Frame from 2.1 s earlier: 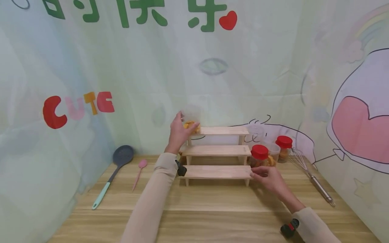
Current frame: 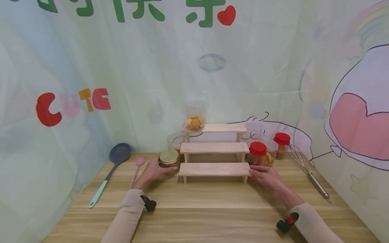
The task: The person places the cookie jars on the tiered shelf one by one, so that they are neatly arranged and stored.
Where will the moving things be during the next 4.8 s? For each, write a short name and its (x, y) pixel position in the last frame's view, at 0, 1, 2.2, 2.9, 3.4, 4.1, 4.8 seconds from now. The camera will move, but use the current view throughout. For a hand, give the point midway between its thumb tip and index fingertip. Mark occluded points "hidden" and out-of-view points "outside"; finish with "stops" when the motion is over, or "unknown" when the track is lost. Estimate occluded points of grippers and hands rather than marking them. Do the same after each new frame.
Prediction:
short cookie jar with gold lid: (169, 163) (170, 150) (210, 127) (218, 120) stops
left hand: (165, 160) (164, 147) (203, 125) (212, 120) (209, 123) (209, 123) (183, 138)

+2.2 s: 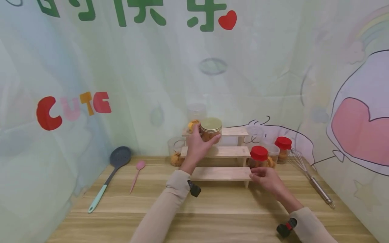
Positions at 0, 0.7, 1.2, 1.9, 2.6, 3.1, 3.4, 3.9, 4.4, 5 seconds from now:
short cookie jar with gold lid: (211, 130) (219, 124) stops
clear cookie jar with transparent lid: (176, 152) (176, 152) (176, 152) (176, 152) (176, 152) (175, 152) (174, 151) (172, 152) (166, 146) (162, 132)
left hand: (204, 129) (213, 124) (210, 126) (210, 127) (183, 141) (167, 144) (167, 147) (167, 151) (160, 144) (157, 130)

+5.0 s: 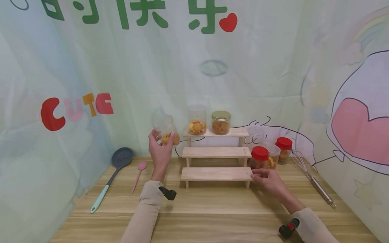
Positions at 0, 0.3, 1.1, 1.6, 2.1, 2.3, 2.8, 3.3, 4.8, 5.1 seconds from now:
clear cookie jar with transparent lid: (167, 131) (175, 127) (220, 130) (239, 128) (239, 126) (240, 125) (239, 121) (239, 120) stops
left hand: (159, 131) (166, 127) (210, 129) (228, 126) (230, 125) (230, 124) (230, 121) (230, 114) (231, 120) (224, 139)

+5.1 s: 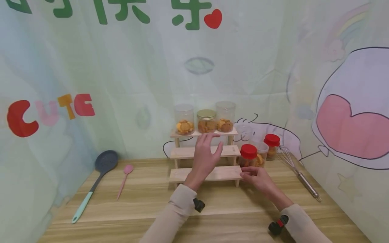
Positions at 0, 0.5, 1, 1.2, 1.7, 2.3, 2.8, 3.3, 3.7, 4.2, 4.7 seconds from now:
cookie jar with red lid: (247, 159) (247, 159) (247, 159) (247, 159) (248, 160) (249, 161) (247, 149) (218, 142) (195, 141) (189, 139) (191, 139)
left hand: (213, 138) (179, 152) (163, 166) (165, 168) stops
right hand: (233, 171) (232, 171) (239, 156) (241, 148) (239, 150) (241, 148) (238, 135) (210, 129) (188, 130) (181, 128) (187, 131)

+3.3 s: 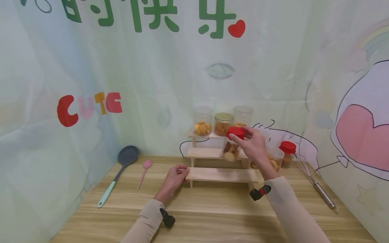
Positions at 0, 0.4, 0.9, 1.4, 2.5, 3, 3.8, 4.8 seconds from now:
cookie jar with red lid: (233, 144) (211, 142) (206, 140) stops
slim cookie jar with whitish lid: (275, 161) (275, 161) (275, 161) (275, 161) (273, 161) (273, 162) (273, 162) (264, 144)
right hand: (227, 131) (206, 130) (199, 129) (205, 132) (268, 148) (267, 153) (268, 152) (257, 133)

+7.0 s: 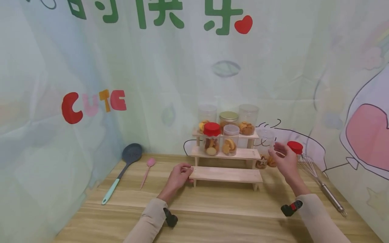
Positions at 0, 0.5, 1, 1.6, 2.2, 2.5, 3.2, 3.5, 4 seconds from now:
cookie jar with red lid: (294, 152) (291, 155) (290, 155) (290, 154) (288, 150) (288, 144) (274, 140) (260, 141) (245, 142)
right hand: (263, 145) (286, 143) (288, 143) (288, 146) (286, 140) (285, 133) (272, 127) (258, 129) (241, 130)

